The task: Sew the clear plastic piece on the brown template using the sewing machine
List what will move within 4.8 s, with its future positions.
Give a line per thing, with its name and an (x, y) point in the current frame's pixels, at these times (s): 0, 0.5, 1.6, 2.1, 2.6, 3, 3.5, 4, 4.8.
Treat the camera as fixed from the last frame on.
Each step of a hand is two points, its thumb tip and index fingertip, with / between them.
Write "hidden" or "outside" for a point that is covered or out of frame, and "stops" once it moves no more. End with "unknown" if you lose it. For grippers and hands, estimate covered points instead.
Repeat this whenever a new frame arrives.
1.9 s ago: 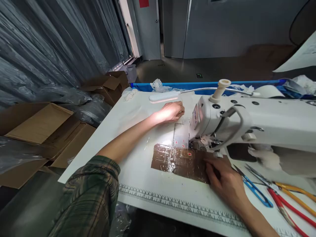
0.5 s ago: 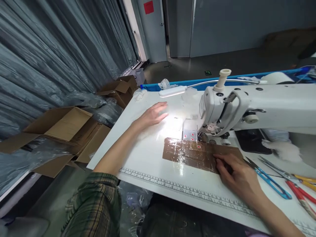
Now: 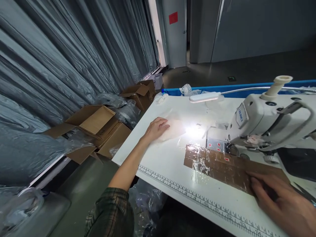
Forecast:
translucent plastic piece: (168, 128) (160, 119) (224, 165) (234, 171) (232, 168) (227, 166) (217, 158) (216, 157) (221, 159)
left hand: (169, 127)/(168, 123) (158, 114)/(156, 112) (218, 174)/(225, 155) (232, 176)/(220, 175) (216, 156)/(207, 155) (220, 177)/(224, 162) (223, 169)/(226, 153) (212, 147)/(220, 145) (221, 158)/(220, 159)
right hand: (252, 186)/(249, 178) (252, 185)/(248, 176) (232, 180)/(223, 176) (239, 178)/(234, 172) unknown

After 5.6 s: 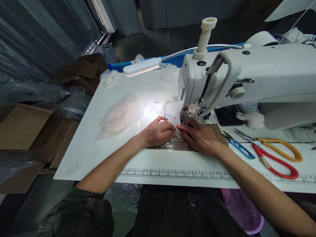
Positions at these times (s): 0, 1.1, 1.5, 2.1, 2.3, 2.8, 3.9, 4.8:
translucent plastic piece: (175, 134) (175, 135) (174, 134) (173, 133) (173, 132) (173, 132) (176, 129) (176, 126)
left hand: (173, 134)/(173, 136) (173, 135)/(173, 136) (174, 136)/(174, 136) (172, 129)/(173, 127) (173, 130)/(175, 126) (174, 131)/(176, 126) (177, 127)/(179, 121) (178, 127)/(181, 122)
right hand: (184, 134)/(177, 127) (188, 137)/(178, 131) (186, 140)/(177, 134) (187, 140)/(178, 136) (187, 140)/(178, 135) (186, 140)/(178, 135) (188, 140)/(180, 132) (187, 137)/(181, 132)

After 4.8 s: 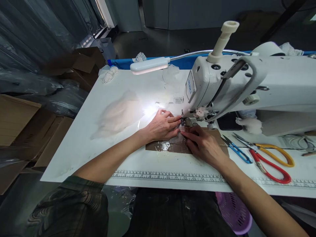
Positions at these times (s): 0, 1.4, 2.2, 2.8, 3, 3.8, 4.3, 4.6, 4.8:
translucent plastic piece: (178, 128) (179, 124) (177, 120) (175, 117) (175, 116) (175, 111) (175, 111) (176, 112) (174, 102)
left hand: (180, 130)/(182, 124) (177, 139)/(179, 140) (176, 140)/(178, 138) (178, 137)/(180, 131) (179, 136)/(179, 131) (180, 134)/(180, 124) (179, 129)/(180, 122) (176, 113)/(176, 109) (178, 111)/(180, 110)
right hand: (188, 139)/(182, 134) (190, 138)/(181, 132) (188, 137)/(182, 130) (189, 136)/(184, 128) (188, 136)/(183, 128) (199, 128)/(197, 130) (203, 144)/(200, 131) stops

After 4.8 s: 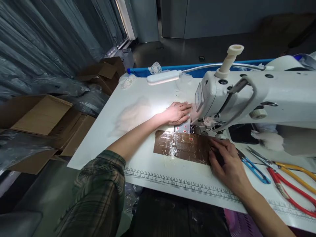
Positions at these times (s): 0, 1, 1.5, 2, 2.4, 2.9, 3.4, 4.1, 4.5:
translucent plastic piece: hidden (137, 118) (178, 149) (179, 149) (182, 187) (179, 140) (183, 139) (183, 145) (184, 157)
left hand: (188, 118)/(189, 117) (137, 113)/(138, 116) (180, 155)/(179, 151) (175, 141)/(174, 143) (190, 171)/(197, 170) (168, 122)/(170, 122) (188, 122)/(189, 123) (188, 140)/(188, 141) (186, 146)/(183, 145)
right hand: (211, 155)/(210, 140) (207, 158)/(206, 147) (207, 155)/(204, 145) (208, 157)/(204, 145) (193, 184)/(178, 162) (198, 141)/(196, 132) (197, 144)/(192, 138) (197, 145)/(191, 139) (191, 153)/(190, 157)

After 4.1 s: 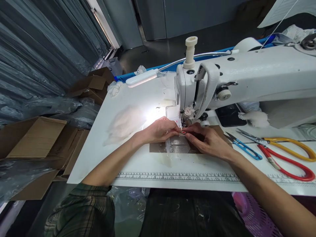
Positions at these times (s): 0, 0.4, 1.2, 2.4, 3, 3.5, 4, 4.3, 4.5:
translucent plastic piece: (175, 140) (177, 150) (171, 136) (174, 138) (177, 139) stops
left hand: (179, 134)/(179, 135) (176, 140)/(174, 139) (173, 121)/(179, 119) (171, 133)/(170, 136) (177, 145)/(178, 142) stops
right hand: (187, 137)/(182, 132) (182, 145)/(184, 150) (187, 137)/(180, 132) (190, 145)/(179, 139) (189, 136)/(181, 131) (189, 138)/(181, 131) (191, 140)/(181, 136) (194, 138)/(184, 133) (195, 142)/(184, 136)

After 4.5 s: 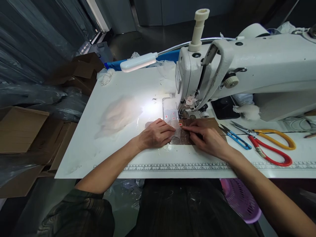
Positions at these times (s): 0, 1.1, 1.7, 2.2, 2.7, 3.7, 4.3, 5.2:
translucent plastic piece: (175, 130) (173, 131) (174, 131) (174, 124) (174, 123) (173, 121) (173, 121) (172, 117)
left hand: (173, 136)/(173, 136) (176, 143)/(175, 125) (177, 132)/(176, 123) (177, 127)/(177, 118) (176, 126)/(178, 117) (174, 127)/(175, 123) (174, 134)/(175, 133) (172, 137)/(177, 132)
right hand: (191, 134)/(181, 128) (187, 140)/(177, 133) (187, 139)/(177, 133) (186, 133)/(178, 127) (187, 133)/(178, 127) (186, 133)/(178, 127) (187, 133)/(178, 125) (186, 131)/(178, 124)

